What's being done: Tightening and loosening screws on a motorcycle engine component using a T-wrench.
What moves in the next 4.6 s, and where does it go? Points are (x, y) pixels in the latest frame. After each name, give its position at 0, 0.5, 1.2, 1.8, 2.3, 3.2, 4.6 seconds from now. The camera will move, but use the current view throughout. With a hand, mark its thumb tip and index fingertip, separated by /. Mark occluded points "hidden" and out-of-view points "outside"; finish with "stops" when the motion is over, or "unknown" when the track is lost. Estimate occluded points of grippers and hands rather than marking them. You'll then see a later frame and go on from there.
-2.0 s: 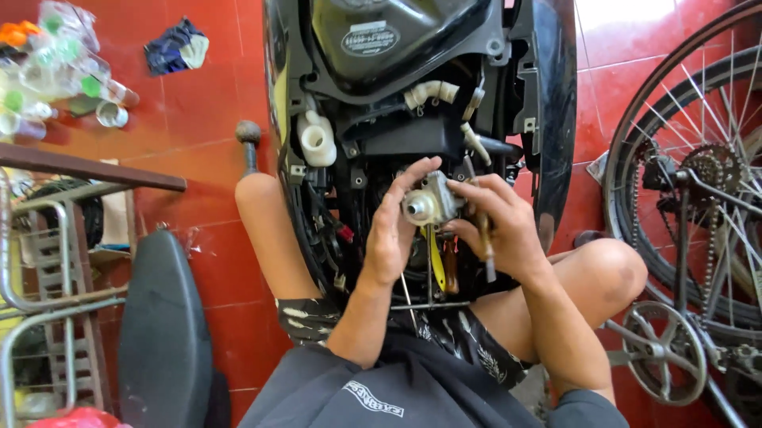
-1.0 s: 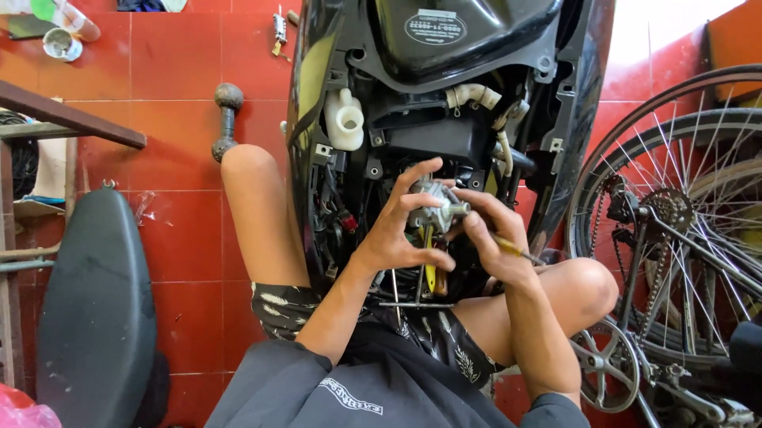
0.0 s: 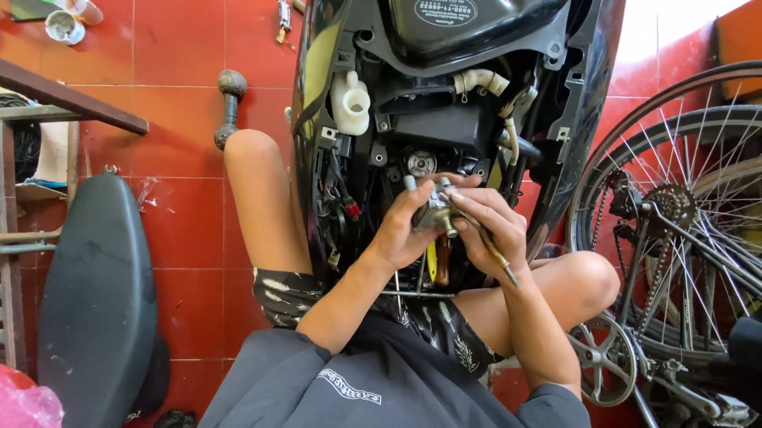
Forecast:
silver metal engine component: (433, 204) (411, 189) (404, 190) (404, 195) (405, 198) (401, 188) (406, 203)
left hand: (430, 179)/(462, 170) (422, 178)/(424, 164) (413, 181)/(422, 168) (411, 199)/(417, 153) (423, 196)/(425, 178) (377, 163)/(412, 151) (391, 194)/(421, 168)
right hand: (454, 218)/(452, 197) (448, 218)/(441, 198) (447, 222)/(434, 206) (453, 222)/(444, 214) (446, 222)/(450, 217) (460, 217)/(446, 202) (448, 223)/(449, 212)

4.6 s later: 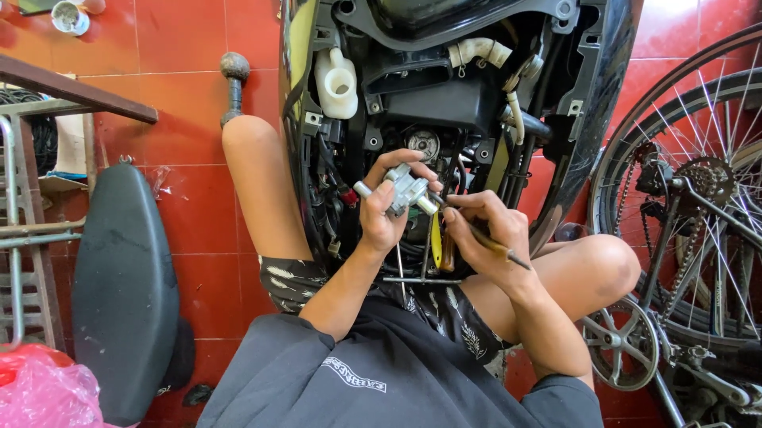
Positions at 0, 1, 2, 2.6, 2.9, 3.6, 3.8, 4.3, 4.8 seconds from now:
silver metal engine component: (402, 190) (410, 195) (410, 178) (427, 191) stops
yellow three-way T-wrench: (481, 237) (484, 243) (487, 199) (491, 214) (493, 198) (495, 188) (487, 191) (483, 188) (496, 197)
left hand: (387, 181)/(418, 153) (396, 186)/(424, 162) (419, 172)/(418, 158) (430, 182)/(444, 179) (429, 180)/(446, 179) (424, 176)/(441, 178) (425, 176)/(440, 180) (427, 171)/(432, 174) (425, 174)/(430, 175)
right hand: (446, 210)/(448, 198) (453, 218)/(448, 211) (461, 200)/(497, 191) (465, 212)/(529, 184) (482, 207)/(515, 157) (467, 195)/(477, 172) (459, 197)/(470, 169) (473, 199)/(478, 173) (463, 196)/(485, 167)

